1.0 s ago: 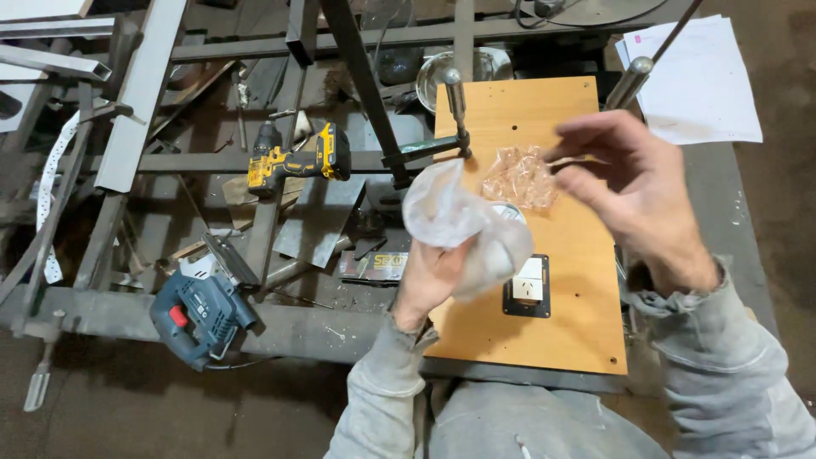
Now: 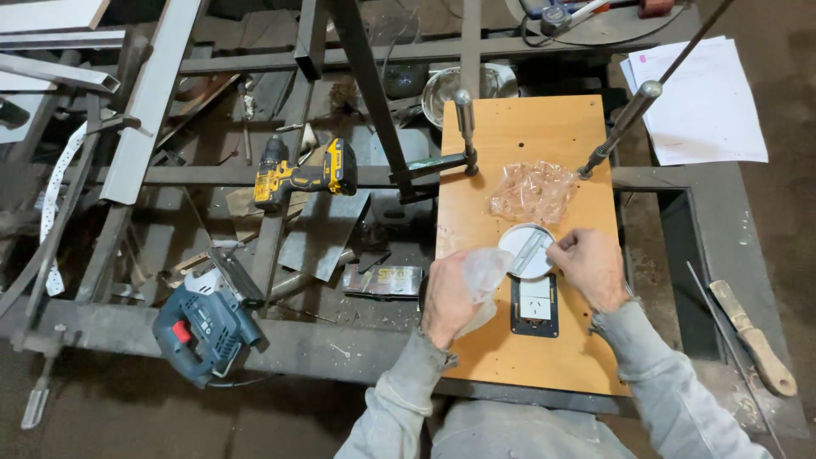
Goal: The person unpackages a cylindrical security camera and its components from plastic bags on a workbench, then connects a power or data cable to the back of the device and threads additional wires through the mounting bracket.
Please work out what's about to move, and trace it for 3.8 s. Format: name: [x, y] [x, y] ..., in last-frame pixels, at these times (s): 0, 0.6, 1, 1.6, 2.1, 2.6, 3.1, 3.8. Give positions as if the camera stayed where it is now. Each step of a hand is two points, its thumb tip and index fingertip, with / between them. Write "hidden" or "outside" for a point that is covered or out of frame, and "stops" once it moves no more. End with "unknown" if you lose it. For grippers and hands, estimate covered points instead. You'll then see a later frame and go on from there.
translucent white plastic bag: [482, 280] [572, 196] [576, 192] [577, 215] [571, 227] [559, 231] [530, 231] [538, 237]
round white mounting bracket: [527, 250] [623, 217] [608, 205] [602, 204] [565, 195] [543, 209] [538, 235] [534, 221]
crinkled clear plastic bag: [533, 193] [541, 177] [546, 172] [545, 188] [517, 204] [493, 225] [464, 240] [494, 219]
left hand: [502, 272]/[501, 254] [578, 199]/[560, 197] [577, 204]/[559, 191] [590, 207]/[569, 207] [585, 220]/[578, 209] [570, 224]/[561, 216] [519, 222]/[507, 213] [559, 259]/[536, 203]
right hand: [550, 249]/[564, 251] [652, 221]/[661, 228] [633, 206]/[642, 215] [626, 204]/[635, 215] [592, 203]/[600, 212] [578, 219]/[581, 218] [553, 228]/[559, 234] [554, 218]/[564, 222]

